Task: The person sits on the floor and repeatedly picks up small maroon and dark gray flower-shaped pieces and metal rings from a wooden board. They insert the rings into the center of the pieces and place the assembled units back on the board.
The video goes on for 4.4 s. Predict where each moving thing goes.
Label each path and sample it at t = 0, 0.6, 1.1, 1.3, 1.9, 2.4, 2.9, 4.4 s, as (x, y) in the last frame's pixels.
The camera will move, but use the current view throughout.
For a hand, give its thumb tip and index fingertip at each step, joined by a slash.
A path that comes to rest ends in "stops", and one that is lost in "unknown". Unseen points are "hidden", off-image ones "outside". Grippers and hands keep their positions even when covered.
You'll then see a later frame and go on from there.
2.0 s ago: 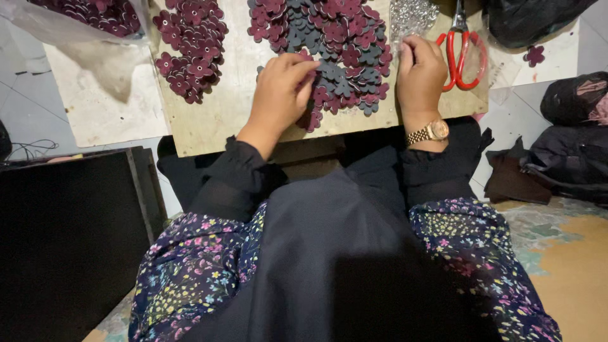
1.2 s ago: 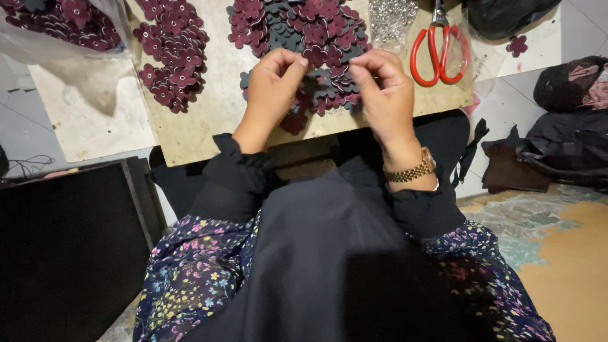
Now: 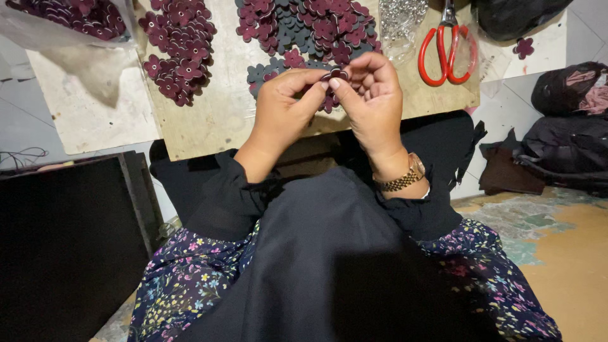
maroon flower piece: (335, 75) (311, 85) hidden hidden hidden hidden hidden hidden
maroon flower piece: hidden hidden hidden hidden (289, 54) (300, 69) (311, 73) (203, 64)
left hand: (322, 86)/(328, 74) (301, 94)/(304, 88) (179, 65)/(159, 42) (269, 65)/(262, 59) (286, 61)/(276, 57) (298, 75)/(298, 69) (310, 80)/(313, 78) (198, 66)/(194, 57)
right hand: (338, 83)/(353, 63) (328, 95)/(320, 86) (404, 42)/(404, 36) (391, 40)/(393, 31) (389, 41)/(391, 38) (400, 41)/(403, 42) (326, 80)/(327, 68) (399, 55)/(395, 45)

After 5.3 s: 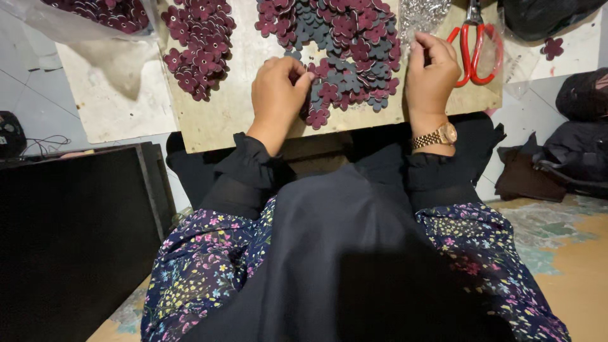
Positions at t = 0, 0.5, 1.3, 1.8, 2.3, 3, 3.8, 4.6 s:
maroon flower piece: hidden (320, 75) (326, 77) (328, 77) (322, 87) (317, 90) (322, 90) (322, 92)
left hand: (311, 75)/(298, 77) (311, 82)/(311, 68) (316, 85)/(320, 74) (319, 88)/(322, 78) (312, 94)/(315, 86) (312, 95)/(307, 74) (314, 97)/(303, 68) (316, 101)/(309, 71)
right hand: (416, 45)/(418, 36) (332, 90)/(334, 82) (337, 85)/(337, 77) (334, 89)/(334, 79) (326, 93)/(324, 84) (323, 98)/(322, 90) (326, 97)/(324, 90) (329, 97)/(330, 86)

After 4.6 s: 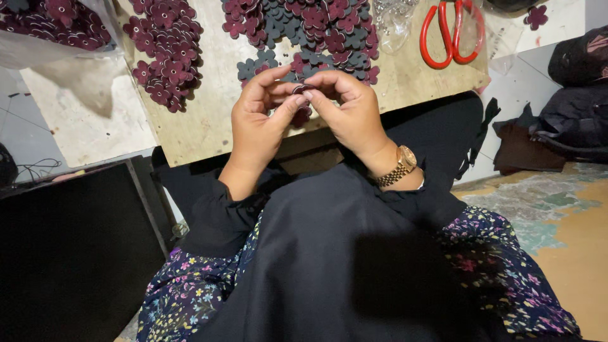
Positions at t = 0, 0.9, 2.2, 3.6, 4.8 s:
maroon flower piece: (302, 89) (162, 80) hidden hidden hidden
left hand: (298, 99)/(286, 69) (173, 82)/(147, 60) (230, 51)/(211, 27) (252, 78)/(243, 65) (257, 73)/(252, 67)
right hand: (310, 94)/(310, 83) (405, 33)/(401, 20) (385, 30)/(389, 28) (382, 29)/(388, 22) (381, 29)/(383, 20)

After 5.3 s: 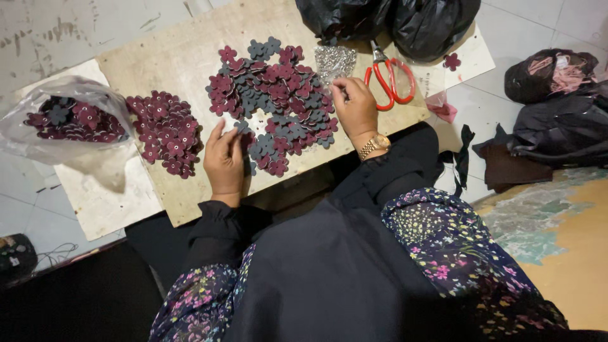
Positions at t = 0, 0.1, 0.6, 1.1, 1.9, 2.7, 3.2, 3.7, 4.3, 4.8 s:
maroon flower piece: hidden hidden hidden hidden (274, 136) (282, 136) (280, 142) (272, 145) (233, 139) (203, 139)
left hand: (236, 136)/(232, 127) (236, 138)/(233, 130) (232, 139)/(230, 129) (233, 139)/(229, 132) (268, 145)/(278, 146) (279, 147)/(287, 142) (277, 151)/(280, 145) (271, 150)/(273, 146) (229, 145)/(233, 137) (205, 142)/(201, 137)
right hand: (333, 88)/(335, 83) (332, 88)/(336, 83) (333, 88)/(336, 84) (331, 98)/(332, 93) (285, 147)/(285, 140) (291, 143)/(289, 138) (290, 143)/(291, 133) (282, 150)/(288, 141) (349, 81)/(345, 74) (346, 80)/(345, 75)

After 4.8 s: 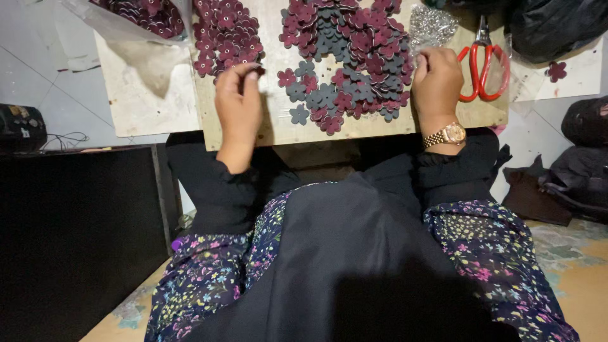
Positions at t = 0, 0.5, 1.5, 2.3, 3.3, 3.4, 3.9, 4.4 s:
maroon flower piece: hidden hidden (290, 86) (328, 92) (263, 85) (232, 75) hidden hidden
left hand: (254, 75)/(252, 68) (284, 74)/(277, 68) (288, 81)/(292, 77) (321, 102)/(325, 92) (258, 89)/(258, 83) (234, 79)/(235, 71) (271, 73)/(263, 54) (287, 87)/(273, 64)
right hand: (422, 57)/(423, 51) (429, 56)/(430, 48) (380, 76)/(379, 72) (335, 99)/(340, 95) (409, 70)/(408, 56) (427, 60)/(428, 49) (429, 58)/(427, 53) (431, 53)/(432, 51)

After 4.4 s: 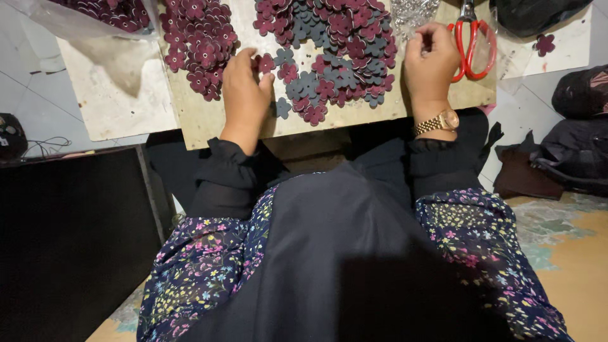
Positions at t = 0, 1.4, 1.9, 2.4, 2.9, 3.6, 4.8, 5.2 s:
maroon flower piece: (265, 64) (316, 81) (320, 81) (320, 85) (298, 89) (196, 47) hidden hidden
dark gray flower piece: (282, 108) (282, 108) (282, 108) (282, 108) (282, 108) (282, 108) (281, 108) (276, 74)
left hand: (270, 78)/(254, 54) (308, 92)/(310, 82) (308, 93)/(310, 84) (309, 96)/(310, 88) (292, 92)/(290, 86) (199, 55)/(188, 42) (286, 119)/(277, 102) (284, 84)/(280, 65)
right hand: (417, 33)/(418, 30) (323, 88)/(323, 83) (323, 94)/(324, 88) (323, 95)/(334, 81) (311, 101)/(311, 93) (410, 40)/(409, 25) (409, 41)/(412, 39) (346, 64)/(349, 52)

